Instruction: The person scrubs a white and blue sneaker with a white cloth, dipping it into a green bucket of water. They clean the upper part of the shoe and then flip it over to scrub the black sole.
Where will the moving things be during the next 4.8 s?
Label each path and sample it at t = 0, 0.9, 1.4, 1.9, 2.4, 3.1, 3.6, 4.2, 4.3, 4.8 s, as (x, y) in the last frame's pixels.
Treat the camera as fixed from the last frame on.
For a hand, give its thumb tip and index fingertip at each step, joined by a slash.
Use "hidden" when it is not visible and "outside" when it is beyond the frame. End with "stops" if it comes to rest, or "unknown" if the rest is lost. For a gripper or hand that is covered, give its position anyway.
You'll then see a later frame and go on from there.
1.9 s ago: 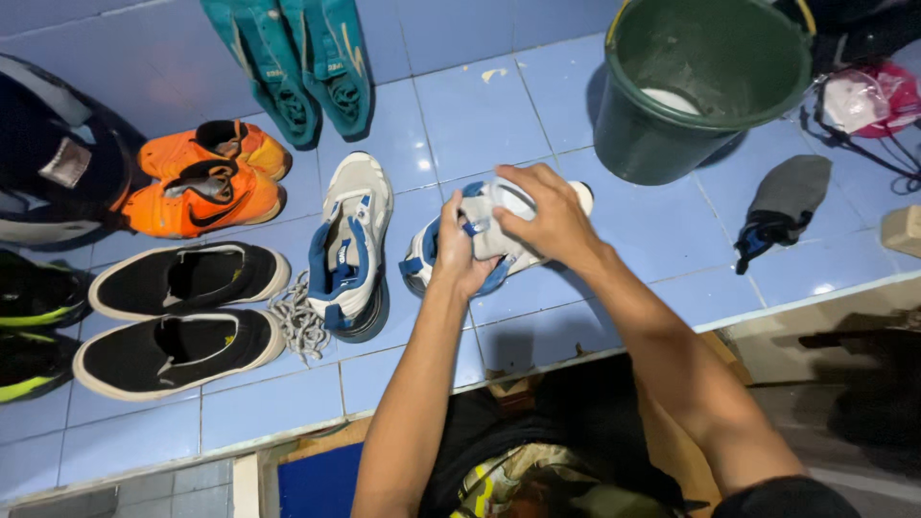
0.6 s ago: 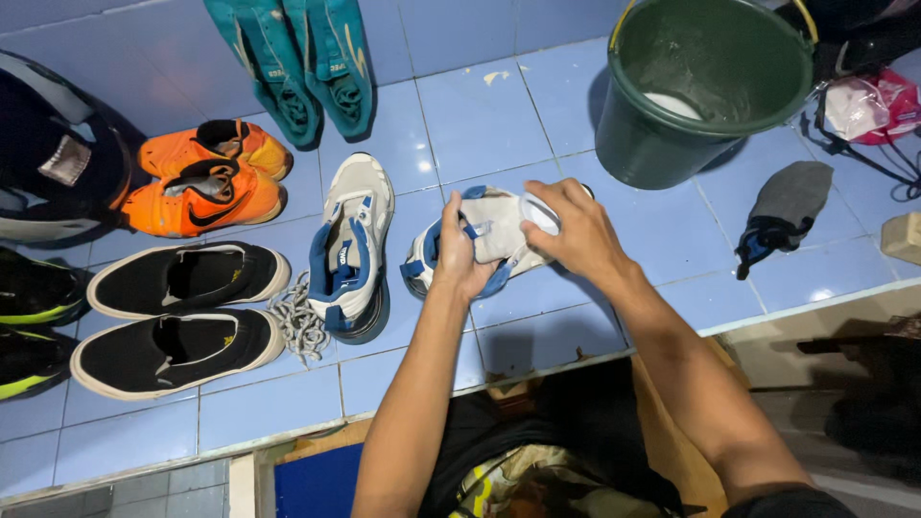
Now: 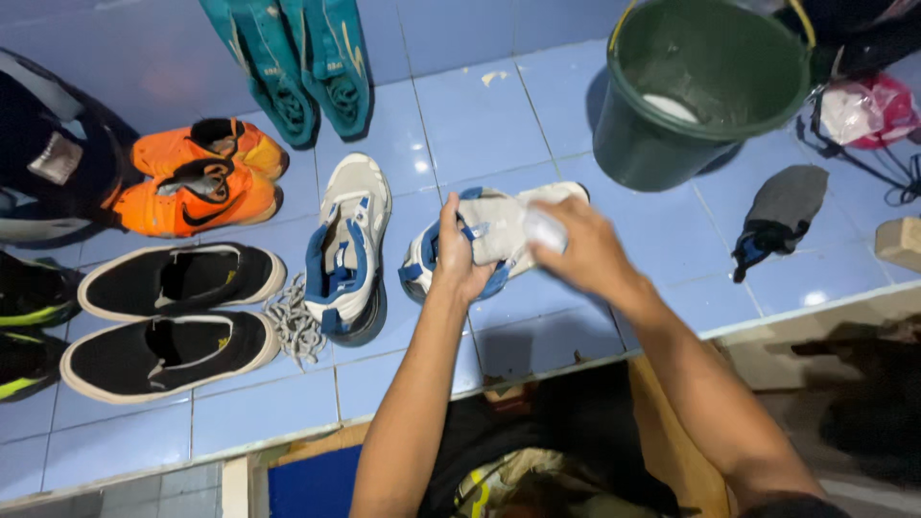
white scrubbing cloth: (544, 229) (517, 240) (504, 225) (493, 219) (497, 222) (522, 228) (514, 249) (520, 248) (540, 228) (526, 250)
right hand: (530, 247)/(528, 202) (499, 257)/(494, 212) (491, 247)/(494, 193) (479, 231)/(486, 185) (483, 234)/(487, 186) (504, 242)/(509, 199) (497, 265)/(496, 220) (505, 267)/(502, 222) (525, 244)/(527, 202) (510, 269)/(505, 224)

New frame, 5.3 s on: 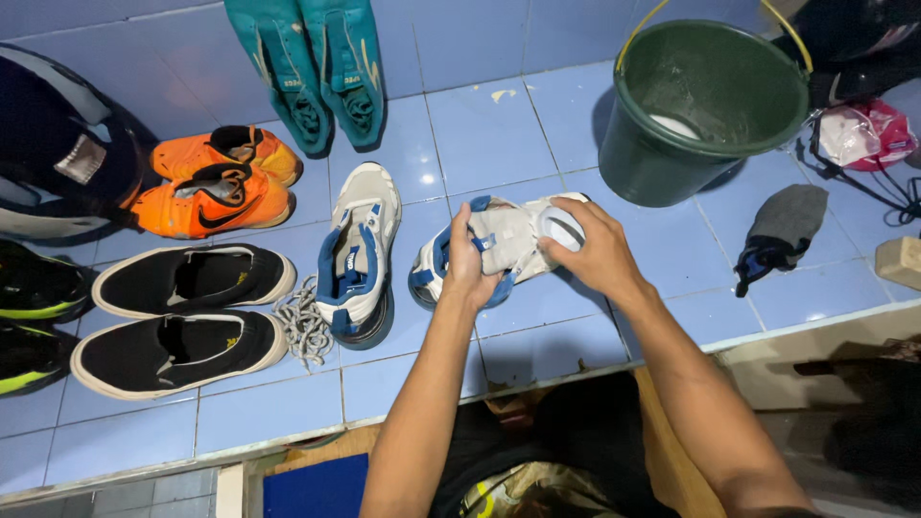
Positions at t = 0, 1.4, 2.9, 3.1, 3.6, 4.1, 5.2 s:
white scrubbing cloth: (560, 229) (653, 93) (714, 64) (555, 223) (537, 252) (526, 261) (512, 235)
right hand: (543, 242)/(551, 198) (633, 101)/(661, 53) (697, 91)/(713, 17) (546, 238)/(538, 194) (524, 265)/(519, 224) (512, 272)/(508, 235) (497, 250)/(498, 212)

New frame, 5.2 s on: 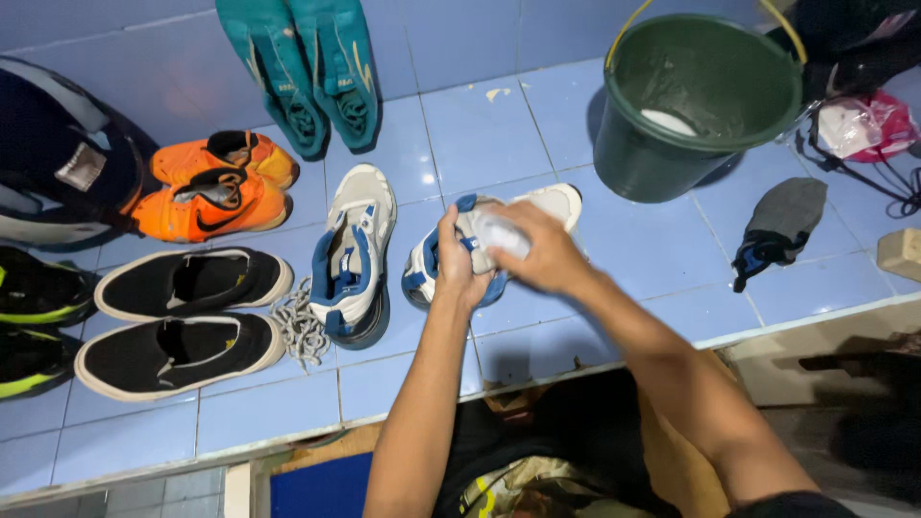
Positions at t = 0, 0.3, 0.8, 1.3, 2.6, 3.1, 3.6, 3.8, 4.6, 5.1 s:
white scrubbing cloth: (502, 236) (505, 217) (497, 215) (503, 223) (531, 238) (514, 262) (521, 237) (524, 234) (519, 237) (514, 243)
right hand: (487, 252)/(488, 213) (493, 227)/(494, 189) (486, 227)/(482, 186) (489, 237)/(487, 196) (519, 252)/(515, 213) (502, 281)/(496, 241) (510, 251)/(509, 213) (512, 250)/(509, 211) (508, 251)/(505, 210) (505, 257)/(497, 218)

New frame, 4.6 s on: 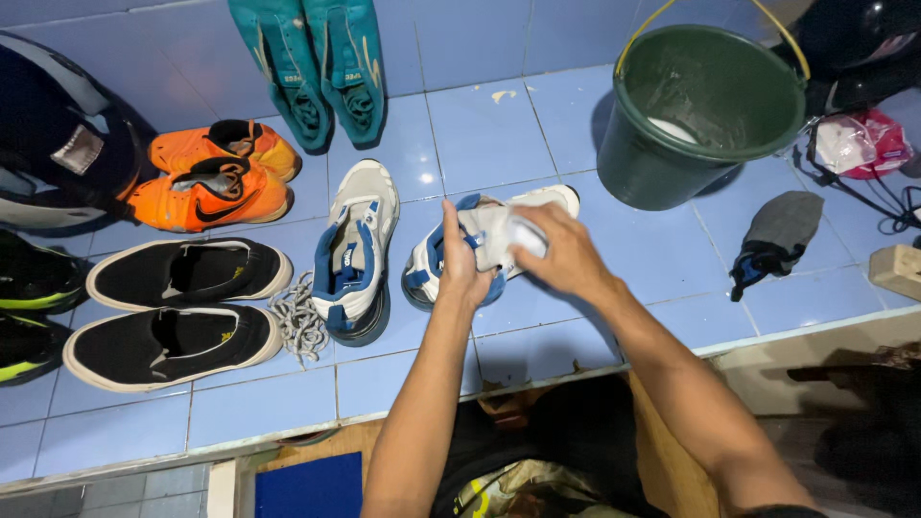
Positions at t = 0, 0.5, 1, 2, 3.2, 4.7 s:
white scrubbing cloth: (524, 237) (519, 243) (520, 229) (493, 238) (491, 235) (516, 239)
left hand: (447, 196)/(494, 203) (446, 196)/(490, 201) (445, 198)/(492, 202) (440, 198)/(487, 196) (429, 206)/(484, 200) (455, 202)/(492, 201)
right hand: (512, 251)/(511, 210) (509, 257)/(503, 217) (508, 242)/(507, 201) (480, 255)/(476, 209) (478, 249)/(471, 207) (503, 252)/(501, 211)

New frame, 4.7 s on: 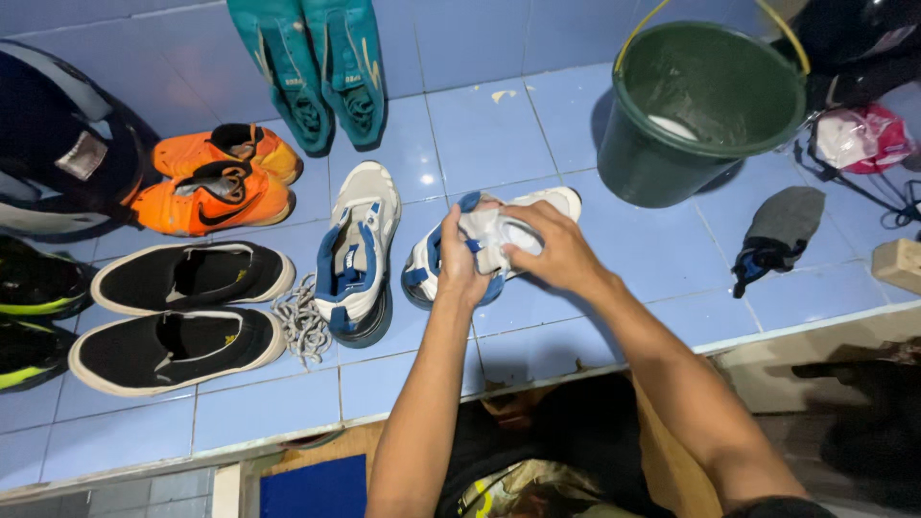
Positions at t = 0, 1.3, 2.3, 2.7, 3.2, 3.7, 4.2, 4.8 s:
white scrubbing cloth: (518, 237) (519, 263) (531, 246) (537, 228) (531, 218) (509, 233) (498, 228) (491, 219)
right hand: (505, 250)/(502, 210) (506, 283)/(498, 240) (519, 264)/(512, 224) (524, 241)/(524, 203) (518, 233)/(516, 193) (496, 246)/(485, 203) (483, 243)/(475, 200) (479, 231)/(472, 189)

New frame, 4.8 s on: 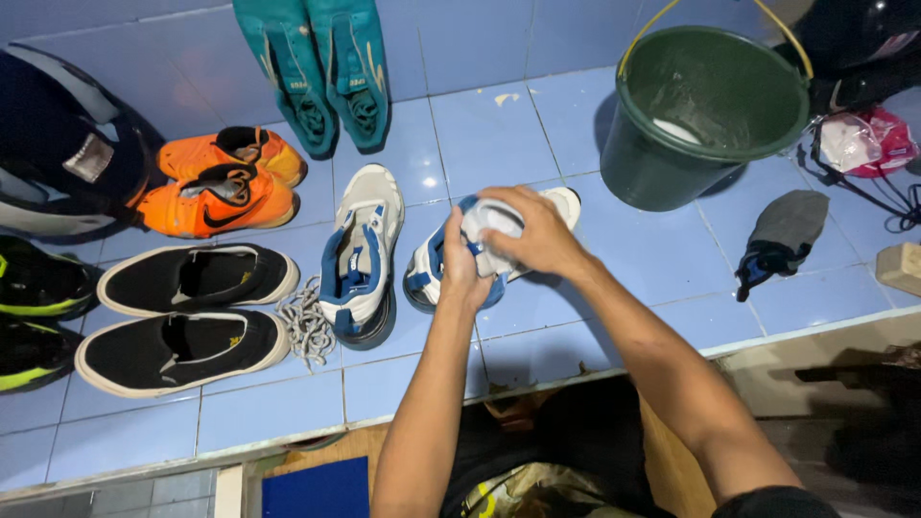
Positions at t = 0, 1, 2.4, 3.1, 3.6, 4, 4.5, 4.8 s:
white scrubbing cloth: (495, 223) (513, 244) (547, 229) (521, 241) (518, 232) (519, 235) (523, 256) (530, 249)
right hand: (483, 235)/(476, 193) (503, 259)/(498, 217) (535, 240)/(531, 201) (509, 255)/(502, 215) (509, 244)/(502, 205) (511, 249)/(501, 210) (512, 274)/(500, 233) (521, 266)/(510, 226)

